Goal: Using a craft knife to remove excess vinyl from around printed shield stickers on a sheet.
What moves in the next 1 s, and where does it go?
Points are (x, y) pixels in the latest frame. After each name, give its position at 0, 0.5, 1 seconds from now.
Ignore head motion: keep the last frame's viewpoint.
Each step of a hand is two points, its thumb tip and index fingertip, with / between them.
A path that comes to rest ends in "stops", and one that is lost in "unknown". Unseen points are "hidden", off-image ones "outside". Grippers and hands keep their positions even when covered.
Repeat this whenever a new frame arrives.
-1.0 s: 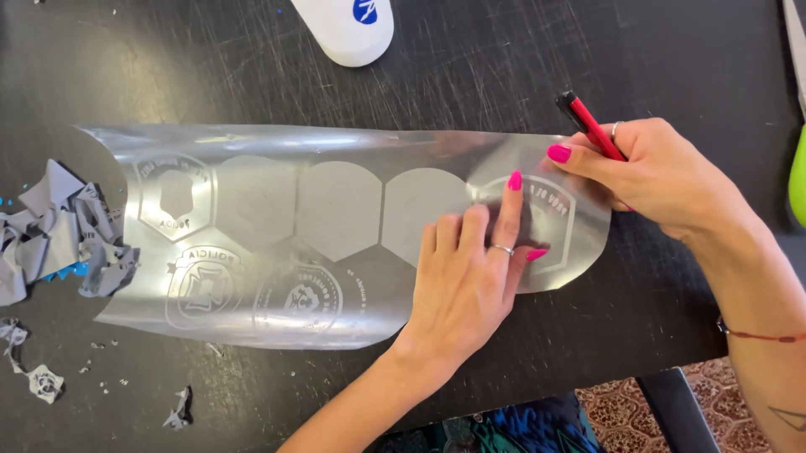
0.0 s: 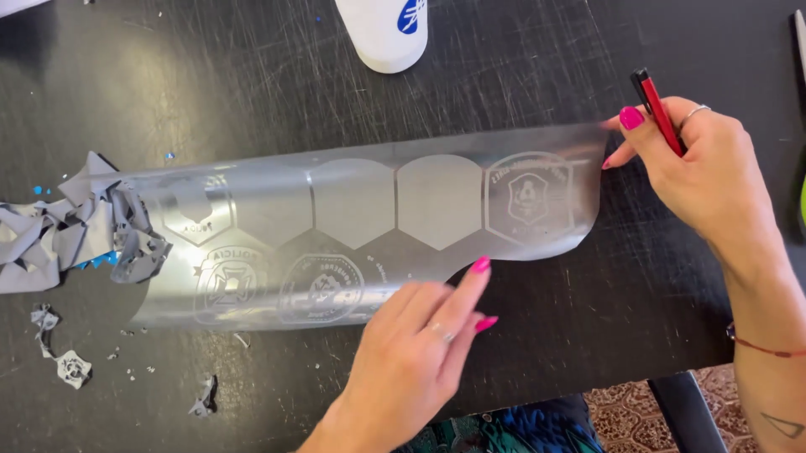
red and black craft knife: (659, 113) (637, 98) hidden
left hand: (476, 311)/(481, 267) (343, 365)/(345, 351) (319, 366)/(256, 331)
right hand: (629, 112)/(611, 151) (632, 110)/(640, 70) unknown

